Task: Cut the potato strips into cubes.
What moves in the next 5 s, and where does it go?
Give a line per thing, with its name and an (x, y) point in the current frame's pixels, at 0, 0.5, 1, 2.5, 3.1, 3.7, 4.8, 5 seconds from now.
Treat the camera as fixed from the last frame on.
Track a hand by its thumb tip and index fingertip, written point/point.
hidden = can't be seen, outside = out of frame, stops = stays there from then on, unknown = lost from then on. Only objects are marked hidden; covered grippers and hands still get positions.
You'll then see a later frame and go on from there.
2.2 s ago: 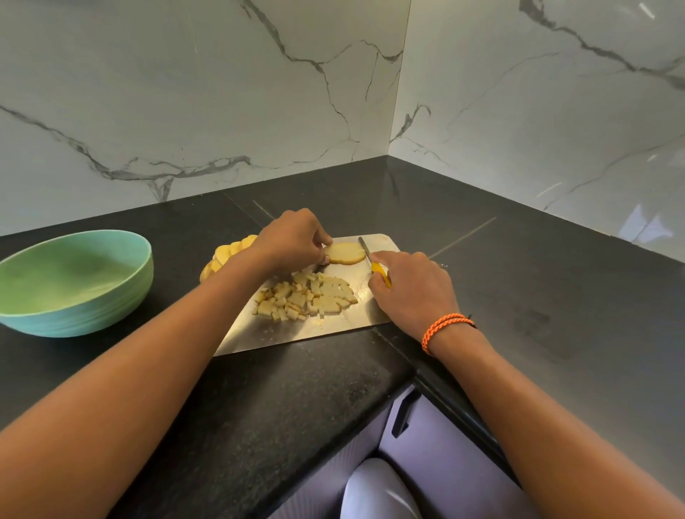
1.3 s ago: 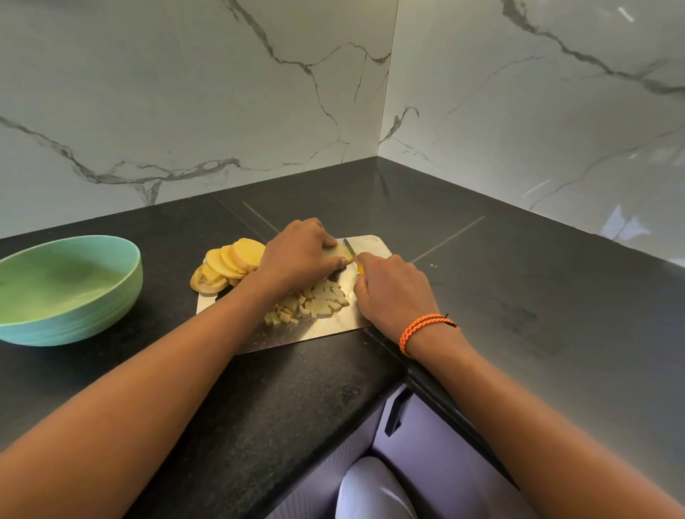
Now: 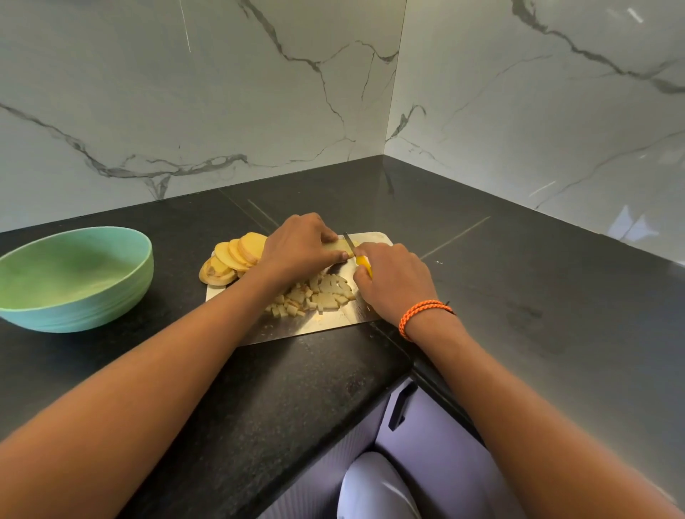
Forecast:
yellow-handled knife: (361, 258) (372, 279) (360, 257) (349, 255) (349, 259) (369, 285) (346, 259) (349, 265)
left hand: (351, 247)/(337, 233) (347, 243)/(333, 229) (340, 248)/(327, 250) (339, 246)/(328, 236) (338, 246)/(329, 241) (336, 245)/(328, 239) (335, 247)/(318, 244) (337, 249)/(319, 244)
right hand: (362, 260)/(358, 250) (373, 281)/(367, 265) (364, 261)/(358, 242) (354, 257)/(349, 245) (350, 258)/(347, 251) (372, 288)/(365, 271) (345, 261)/(344, 250) (350, 267)/(347, 254)

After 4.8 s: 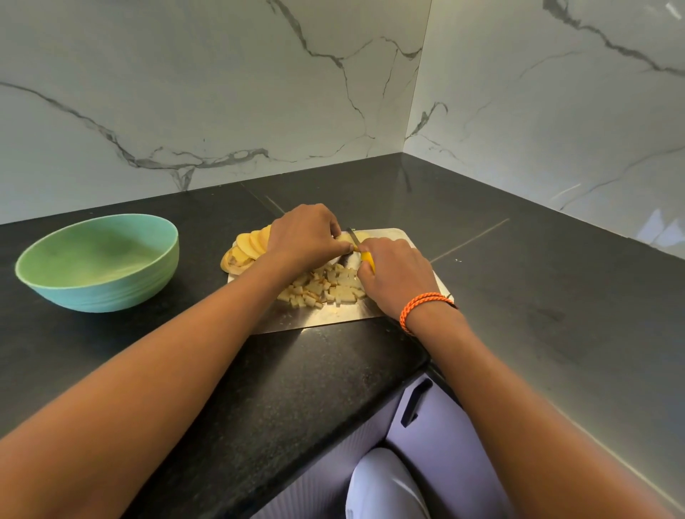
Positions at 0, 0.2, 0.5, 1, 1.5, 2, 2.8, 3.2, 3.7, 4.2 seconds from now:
yellow-handled knife: (364, 254) (367, 260) (382, 280) (361, 254) (361, 257) (375, 277) (355, 258) (364, 270) (382, 242) (380, 245)
left hand: (353, 241)/(336, 238) (355, 244)/(337, 238) (352, 240)/(336, 238) (346, 239)/(336, 233) (348, 239)/(336, 236) (344, 237)/(333, 240) (342, 239)/(330, 236) (340, 239)/(331, 241) (326, 227)/(331, 232) (357, 217)/(346, 215)
right hand: (363, 255)/(362, 245) (368, 261)/(365, 249) (384, 280)/(376, 261) (365, 256)/(359, 238) (361, 257)/(358, 242) (378, 278)/(371, 259) (359, 258)/(353, 244) (366, 274)/(358, 253) (391, 244)/(384, 227) (392, 246)/(385, 233)

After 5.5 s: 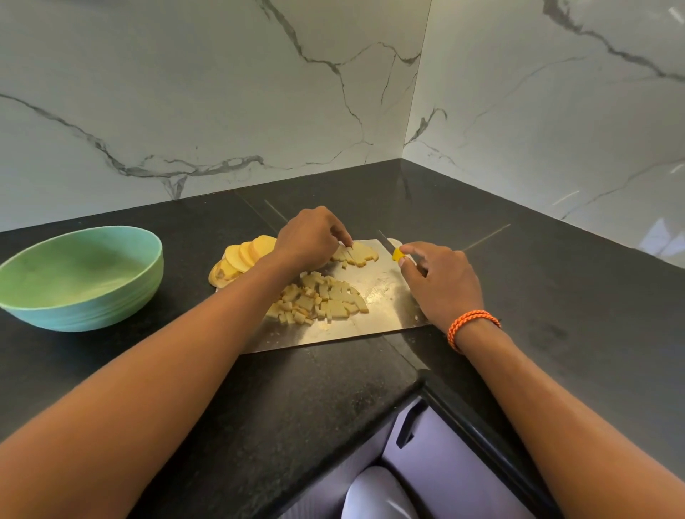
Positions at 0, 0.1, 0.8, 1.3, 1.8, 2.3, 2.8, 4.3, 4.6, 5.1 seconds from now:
yellow-handled knife: (396, 254) (399, 258) (382, 264) (402, 279) (356, 288) (346, 283) (370, 268) stops
potato slice in strips: (355, 254) (356, 255) (341, 270) hidden hidden hidden hidden hidden hidden hidden
round potato slice: (264, 246) (264, 246) (264, 246) (264, 246) (264, 246) (264, 246) (264, 246) (265, 255) (277, 239) (298, 235)
left hand: (327, 235)/(350, 242) (327, 239)/(350, 246) (299, 236)/(324, 241) (307, 243)/(330, 256) (297, 239)/(316, 257) (329, 254)/(334, 257) (302, 247)/(309, 250) (289, 244)/(290, 241) (282, 262)/(304, 236) (297, 256)/(297, 207)
right hand: (403, 251)/(403, 240) (409, 254)/(409, 250) (405, 261)/(390, 258) (413, 282)/(405, 268) (372, 290)/(360, 277) (364, 282)/(349, 269) (392, 266)/(376, 256) (396, 257)/(386, 251) stops

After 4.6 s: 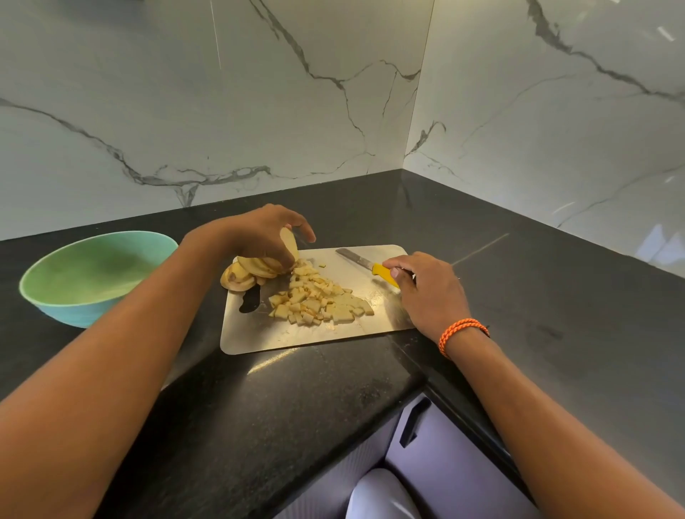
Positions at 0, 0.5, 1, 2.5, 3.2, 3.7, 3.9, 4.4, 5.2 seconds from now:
yellow-handled knife: (377, 269) (376, 270) (377, 270) (384, 272) (383, 275) (392, 295) (387, 266) (378, 269) (377, 276)
round potato slice: (289, 243) (308, 239) (311, 243) (359, 261) stops
left hand: (290, 266)/(311, 242) (305, 260)/(305, 214) (304, 234)/(297, 239) (373, 267)/(355, 249) (373, 268)/(355, 250) (369, 265)/(351, 247) stops
right hand: (399, 263)/(387, 257) (397, 263)/(386, 257) (397, 264)/(388, 258) (389, 274)/(384, 254) (385, 279)/(381, 262) (394, 297)/(388, 271) (389, 272)/(385, 243) (384, 272)/(375, 250) (379, 280)/(375, 262)

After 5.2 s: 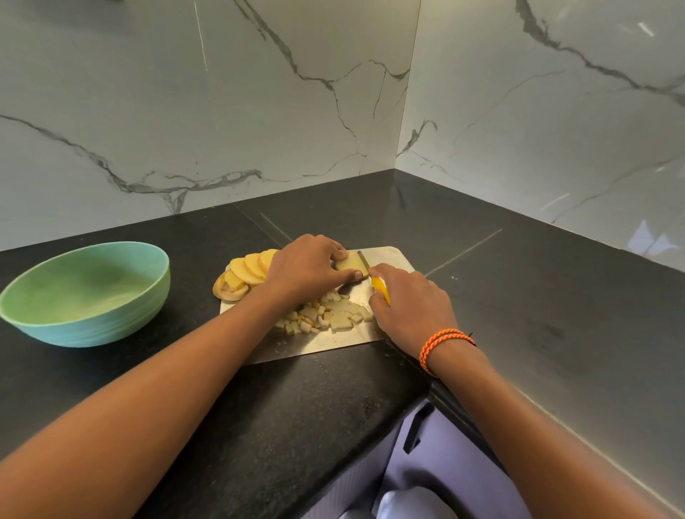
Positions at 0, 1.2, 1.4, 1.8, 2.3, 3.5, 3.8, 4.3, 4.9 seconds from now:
yellow-handled knife: (375, 279) (368, 273) (372, 284) (383, 274) (362, 272) (361, 269) (360, 271) (387, 300) (356, 270)
left hand: (365, 266)/(346, 248) (362, 264)/(344, 247) (362, 264)/(344, 247) (361, 264)/(345, 246) (358, 265)/(342, 249) (353, 266)/(339, 254) (354, 266)/(340, 261) (354, 268)/(340, 254) (350, 264)/(341, 253)
right hand: (377, 283)/(372, 265) (371, 276)/(367, 260) (375, 287)/(371, 272) (384, 281)/(381, 253) (364, 275)/(361, 257) (362, 271)/(358, 250) (359, 272)/(354, 253) (387, 305)/(380, 280) (356, 272)/(353, 252)

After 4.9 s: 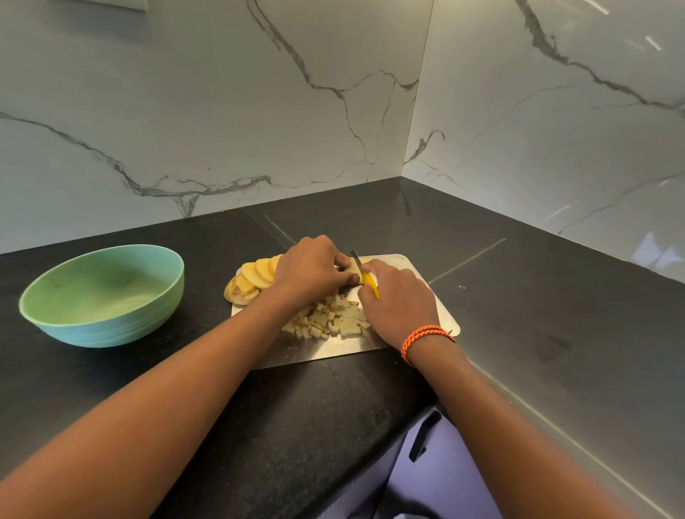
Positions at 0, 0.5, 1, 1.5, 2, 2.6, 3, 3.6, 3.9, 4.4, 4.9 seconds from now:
yellow-handled knife: (366, 277) (370, 293) (398, 303) (362, 276) (375, 304) (364, 281) (360, 282) (399, 309) (416, 267) (422, 265) (412, 273)
round potato slice: (356, 268) (368, 267) (375, 267) (365, 264) (374, 266) stops
left hand: (359, 271)/(350, 260) (357, 271)/(346, 261) (358, 272)/(348, 263) (354, 268)/(346, 263) (352, 271)/(346, 263) (349, 269)/(345, 263) (349, 268)/(346, 265) (350, 268)/(344, 265) (348, 264)/(346, 266) (348, 271)/(391, 254) (368, 272)/(374, 254)
right hand: (366, 280)/(363, 260) (370, 295)/(365, 277) (400, 307)/(394, 282) (362, 278)/(360, 257) (375, 307)/(369, 284) (365, 285)/(360, 264) (358, 282)/(355, 265) (405, 314)/(394, 292) (419, 273)/(412, 250) (424, 267)/(422, 248) (414, 274)/(410, 253)

